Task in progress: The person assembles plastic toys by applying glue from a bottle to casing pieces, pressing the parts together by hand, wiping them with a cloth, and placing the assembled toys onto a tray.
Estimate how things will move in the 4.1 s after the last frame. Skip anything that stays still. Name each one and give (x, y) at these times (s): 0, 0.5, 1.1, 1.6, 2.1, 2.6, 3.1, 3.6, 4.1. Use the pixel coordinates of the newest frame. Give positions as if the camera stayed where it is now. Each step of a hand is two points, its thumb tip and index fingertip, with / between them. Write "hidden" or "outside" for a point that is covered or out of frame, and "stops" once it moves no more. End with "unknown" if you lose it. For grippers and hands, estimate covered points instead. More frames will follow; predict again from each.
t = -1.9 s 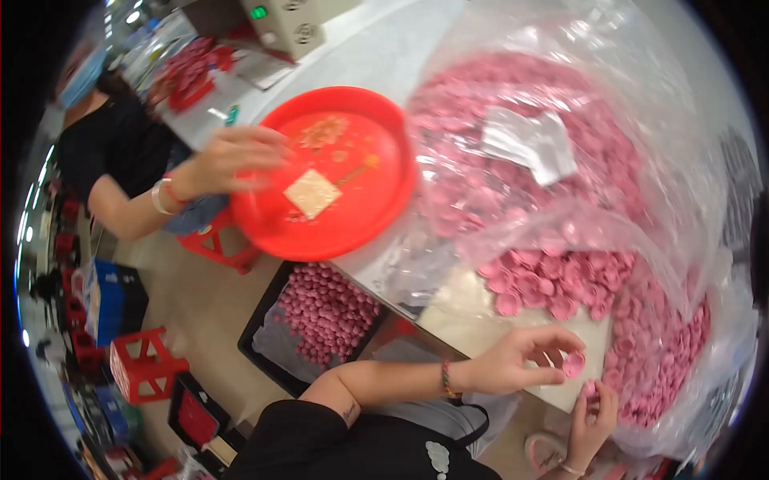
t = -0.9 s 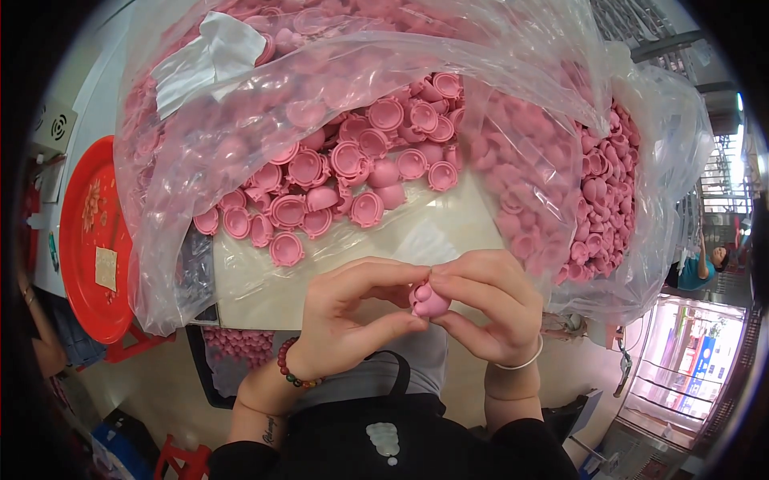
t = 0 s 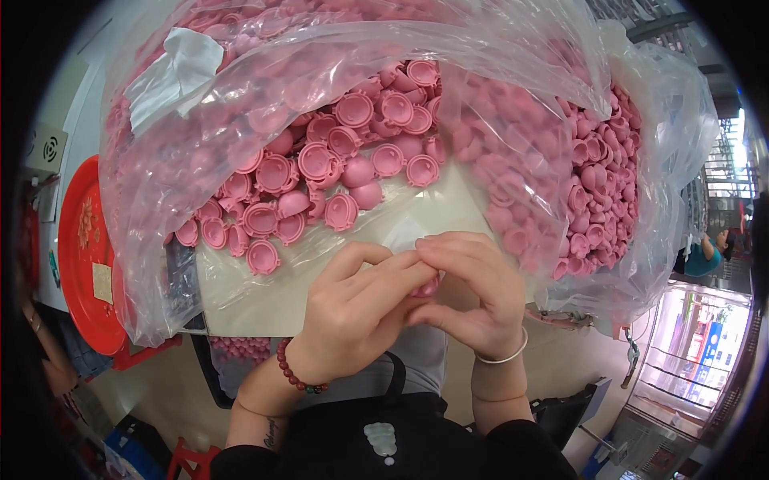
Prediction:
pink plastic toy casing half: (423, 288) (423, 289) (392, 279) (389, 314) (393, 340) (397, 309) (367, 312) (333, 305) (332, 312)
pink plastic toy casing half: (431, 284) (429, 288) (399, 282) (391, 314) (395, 341) (400, 308) (368, 314) (335, 305) (333, 312)
small white wiping cloth: (404, 234) (404, 234) (404, 234) (404, 234) (465, 274) (366, 341) (450, 251) (394, 269) (389, 279)
left hand: (415, 299)/(428, 267) (414, 303)/(427, 273) (405, 305)/(405, 240) (347, 298)/(409, 292) (415, 380)/(379, 320) (389, 331)/(374, 304) (386, 347)/(347, 291) (354, 340)/(312, 282) (352, 351)/(307, 285)
right hand: (411, 321)/(432, 245) (412, 329)/(420, 250) (420, 352)/(447, 250) (450, 331)/(479, 269) (469, 284)/(473, 270) (397, 379)/(383, 377) (482, 254)/(485, 218) (409, 325)/(405, 291) (420, 290)/(399, 260)

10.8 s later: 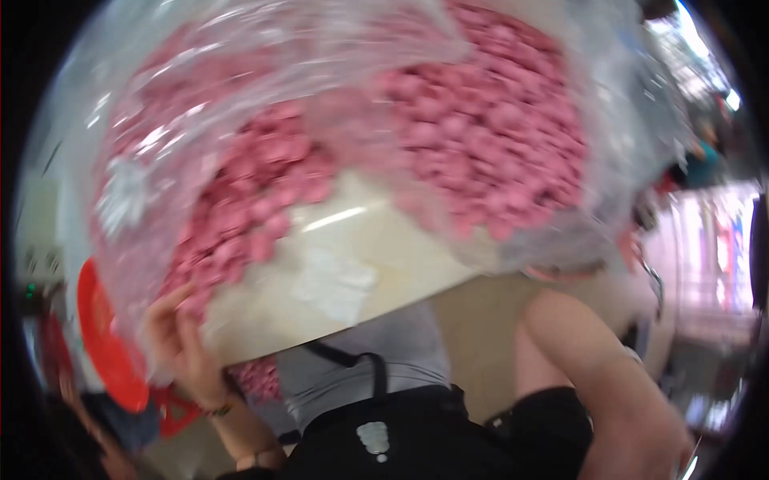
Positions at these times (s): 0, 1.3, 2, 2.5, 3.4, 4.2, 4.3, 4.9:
glue bottle with blue nozzle: hidden (372, 302) (386, 321) (389, 322) (389, 309) (405, 319) (404, 320) (401, 327)
pink plastic toy casing half: (192, 305) (336, 312) (332, 302) (335, 308) (331, 313) (322, 312) (323, 312) (311, 314)
left hand: (186, 309)/(176, 300) (352, 335)/(339, 291) (330, 331)/(319, 271) (335, 339)/(320, 281) (340, 349)/(318, 288) (329, 346)/(299, 292) (329, 347)/(299, 292) (327, 338)/(296, 299)

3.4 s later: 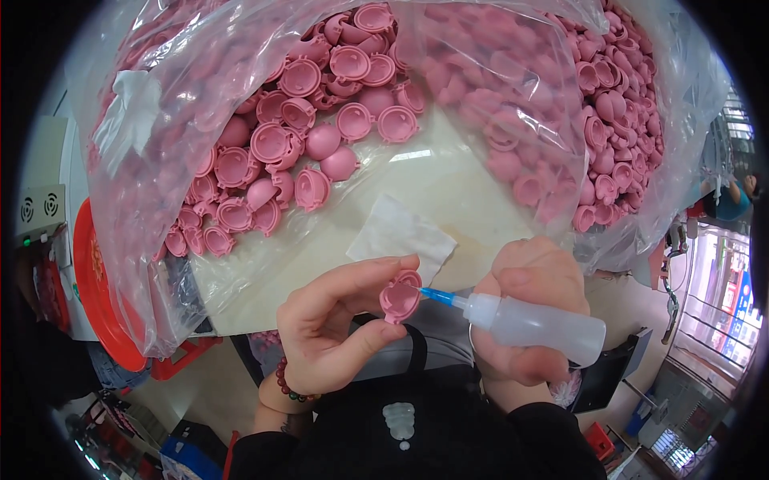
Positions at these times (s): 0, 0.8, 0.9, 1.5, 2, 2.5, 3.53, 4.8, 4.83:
glue bottle with blue nozzle: (532, 326) (538, 334) (537, 336) (534, 346) (440, 166) (434, 170) stops
pink plastic toy casing half: (401, 296) (389, 294) (391, 294) (373, 294) (354, 283) (336, 283) (372, 321) (410, 294) (407, 293)
pink plastic toy casing half: hidden hidden hidden hidden hidden (609, 185) (485, 233) (423, 284) (421, 283)
left hand: (406, 341)/(386, 261) (391, 336)/(362, 266) (391, 337)/(363, 266) (386, 323)/(360, 276) (341, 314)/(328, 229) (331, 311)/(313, 232) (352, 361)/(353, 277) (417, 331)/(406, 260) (421, 337)/(406, 259)
right hand: (510, 393)/(495, 277) (574, 404)/(498, 298) (569, 405)/(492, 300) (528, 399)/(520, 291) (448, 194)/(475, 151) (608, 203)/(616, 184) (484, 249)/(495, 214) (430, 304)/(427, 286) (432, 304)/(426, 286)

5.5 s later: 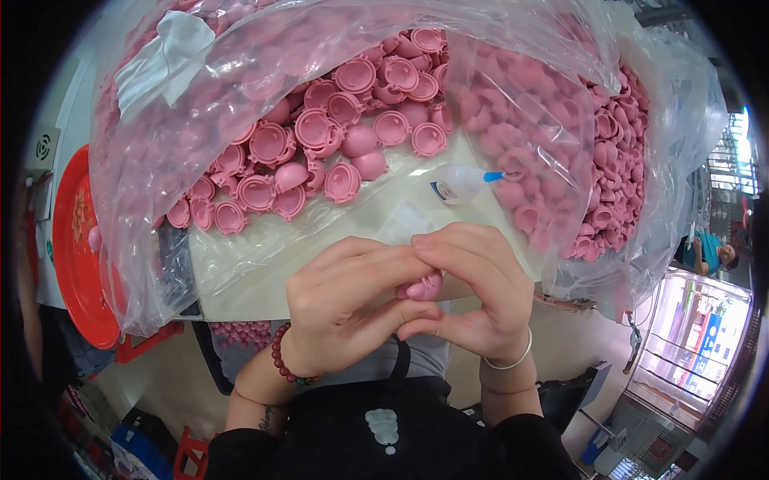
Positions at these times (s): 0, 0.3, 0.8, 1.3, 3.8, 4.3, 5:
glue bottle with blue nozzle: (458, 184) (458, 184) (458, 184) (463, 182) (504, 284) (465, 282) (504, 272)
pink plastic toy casing half: (418, 289) (417, 291) (349, 284) (308, 328) hidden hidden hidden
pink plastic toy casing half: (429, 284) (428, 287) (352, 285) (308, 329) hidden hidden hidden
left hand: (421, 305)/(423, 262) (424, 305)/(424, 264) (299, 311)/(352, 232) (320, 359)/(260, 266) unknown
right hand: (408, 321)/(427, 247) (407, 323)/(428, 252) (469, 325)/(517, 254) (448, 196)/(466, 160) (491, 304)/(485, 241) (458, 308)/(443, 246) (548, 296)/(490, 217)

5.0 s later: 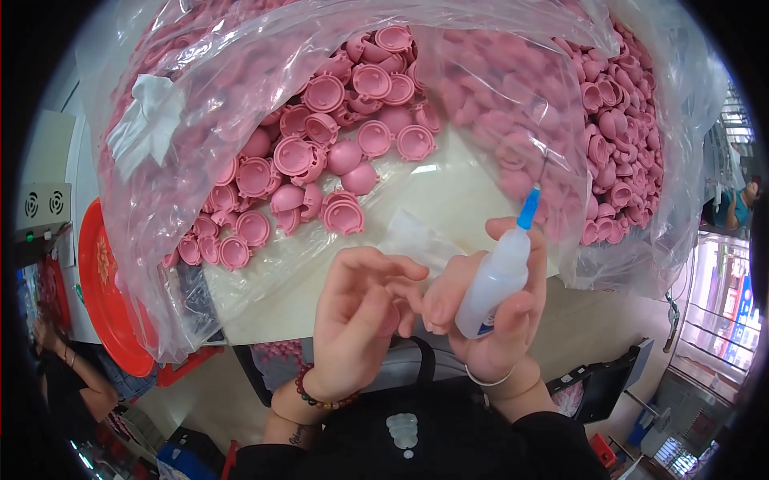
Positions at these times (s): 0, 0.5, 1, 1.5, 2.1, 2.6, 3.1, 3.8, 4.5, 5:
glue bottle with blue nozzle: (494, 283) (533, 278) (528, 304) (425, 325) (507, 310) (511, 364) (510, 356) (526, 346) (467, 204) (455, 202)
pink plastic toy casing half: hidden hidden hidden (374, 321) (402, 306) (405, 299) (407, 303) (397, 309) (363, 331) (383, 301)
right hand: (548, 306)/(487, 217) (505, 291)/(488, 226) (512, 319)/(490, 234) (437, 359)/(420, 283) (544, 324)/(501, 240) (496, 416)/(480, 317) (506, 397)/(485, 306) (542, 401)/(501, 302) (461, 223)/(488, 174) (601, 194)/(611, 168)

